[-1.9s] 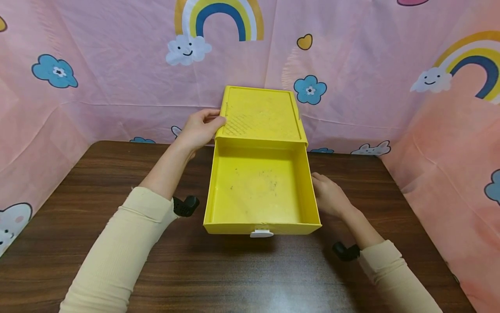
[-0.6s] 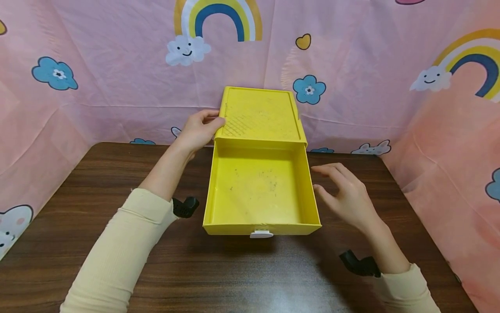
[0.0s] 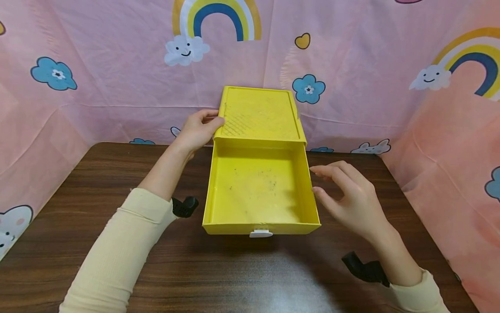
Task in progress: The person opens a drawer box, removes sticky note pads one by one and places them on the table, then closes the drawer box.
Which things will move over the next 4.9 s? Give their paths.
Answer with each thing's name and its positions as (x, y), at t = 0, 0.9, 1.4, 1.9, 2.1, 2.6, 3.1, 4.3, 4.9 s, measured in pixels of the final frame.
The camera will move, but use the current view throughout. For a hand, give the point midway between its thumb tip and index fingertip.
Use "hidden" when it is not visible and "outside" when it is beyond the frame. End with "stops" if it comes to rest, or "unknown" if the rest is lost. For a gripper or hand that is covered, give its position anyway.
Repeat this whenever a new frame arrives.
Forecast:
right hand: (305, 179) (280, 208) (263, 228) (256, 234) (254, 234) (251, 233) (255, 231) (254, 225) (255, 213)

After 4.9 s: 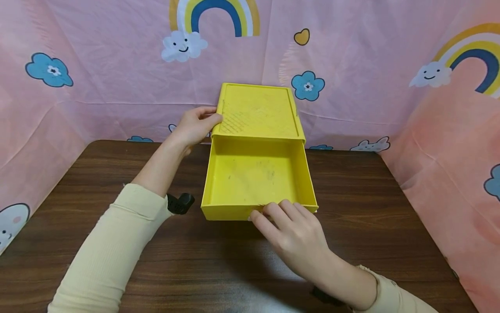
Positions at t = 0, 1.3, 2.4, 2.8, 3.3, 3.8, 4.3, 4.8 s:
yellow plastic drawer with white handle: (259, 180) (259, 168) (258, 159) (258, 156) (258, 152) stops
right hand: (253, 211) (248, 182) (249, 165) (249, 160) (249, 154) (248, 149) stops

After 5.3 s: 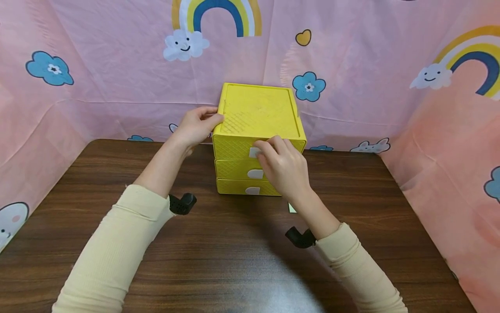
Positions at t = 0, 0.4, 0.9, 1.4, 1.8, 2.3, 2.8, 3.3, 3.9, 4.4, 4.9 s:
right hand: (250, 148) (255, 155) (256, 166) (254, 173) (253, 174) (252, 172) (252, 171) (251, 173) (252, 177) (251, 182) (251, 188)

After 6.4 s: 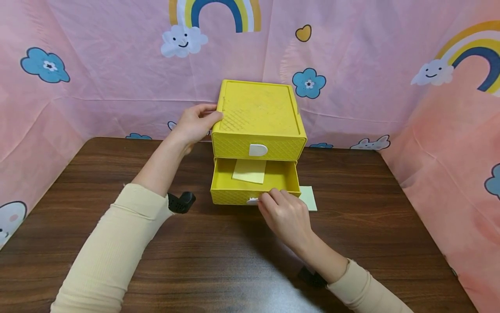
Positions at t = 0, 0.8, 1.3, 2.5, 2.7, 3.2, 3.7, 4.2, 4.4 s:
yellow plastic drawer with white handle: (255, 183) (254, 188) (254, 192) (254, 201) (254, 201) (255, 204) stops
right hand: (254, 200) (253, 210) (255, 219) (253, 237) (253, 239) (253, 244) stops

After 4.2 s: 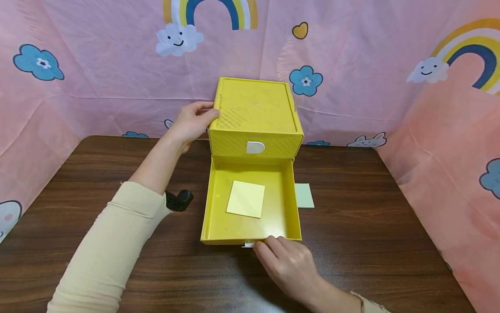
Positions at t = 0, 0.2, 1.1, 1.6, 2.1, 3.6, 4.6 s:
right hand: (252, 245) (250, 245) (250, 248) (254, 244) (256, 239) (244, 215) (240, 199)

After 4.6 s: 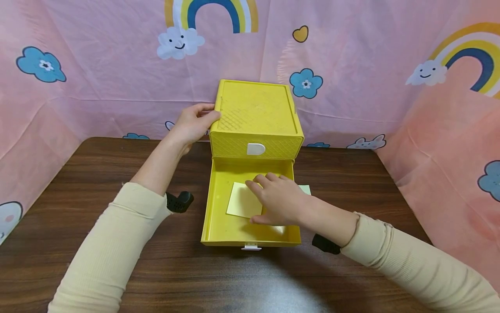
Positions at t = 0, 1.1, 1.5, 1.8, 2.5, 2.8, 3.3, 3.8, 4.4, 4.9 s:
yellow sticky note pad: (245, 201) (245, 201) (245, 200) (245, 200) (246, 200) (246, 201) (247, 202) (250, 200) (255, 198) (261, 195)
right hand: (240, 201) (241, 202) (239, 203) (239, 203) (239, 201) (241, 201) (241, 200) (243, 199) (249, 198) (256, 194)

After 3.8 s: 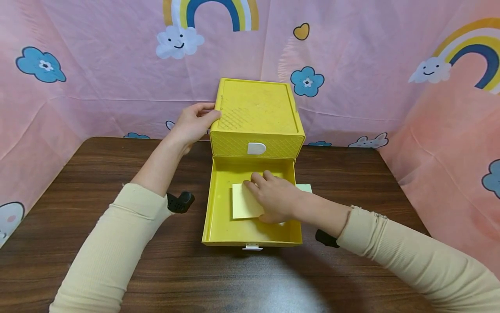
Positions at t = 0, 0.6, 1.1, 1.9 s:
yellow sticky note pad: (251, 200) (255, 198) (262, 195) (281, 186)
right hand: (244, 199) (250, 198) (257, 194) (275, 187)

